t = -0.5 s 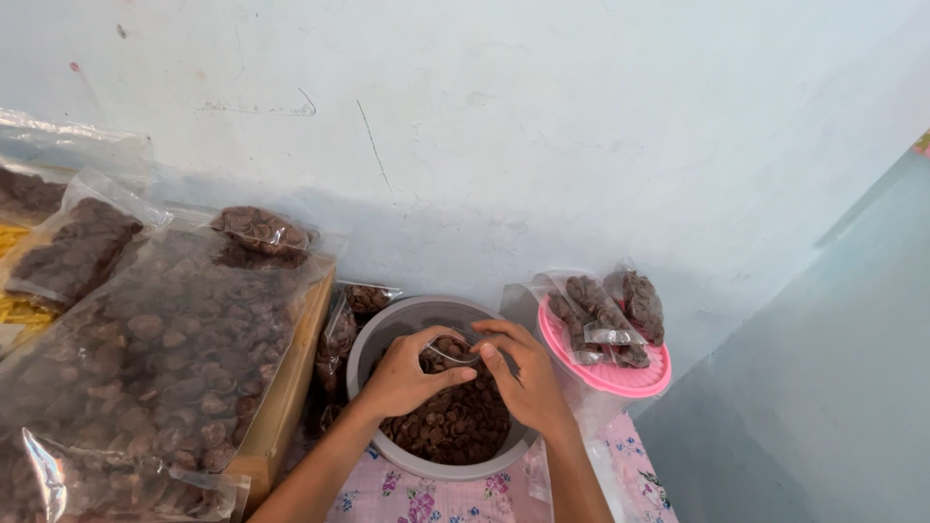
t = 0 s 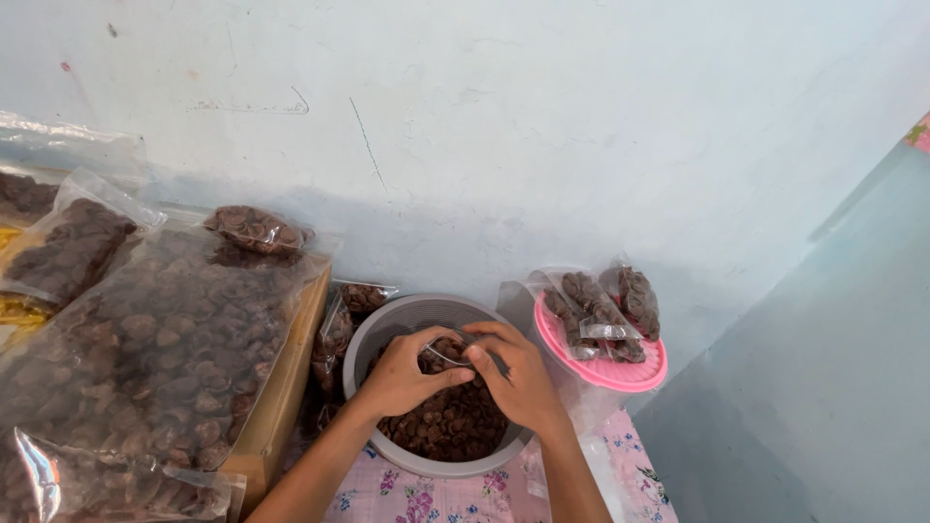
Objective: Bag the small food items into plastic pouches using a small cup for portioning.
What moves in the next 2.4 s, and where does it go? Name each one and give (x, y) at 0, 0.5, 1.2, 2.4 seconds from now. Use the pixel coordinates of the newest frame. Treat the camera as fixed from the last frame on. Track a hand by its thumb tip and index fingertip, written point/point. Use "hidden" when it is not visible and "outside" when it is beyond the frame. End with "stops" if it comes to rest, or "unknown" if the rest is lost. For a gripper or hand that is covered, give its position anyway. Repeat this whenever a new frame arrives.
clear plastic pouch of brown snacks: (448, 353) (445, 346) (433, 341) (439, 351)
left hand: (472, 370)/(472, 342) (469, 362)/(465, 339) (453, 341)/(452, 333) (453, 364)/(438, 325)
right hand: (470, 348)/(462, 357) (494, 329)/(482, 331) (446, 449)/(448, 426) (448, 450)/(445, 438)

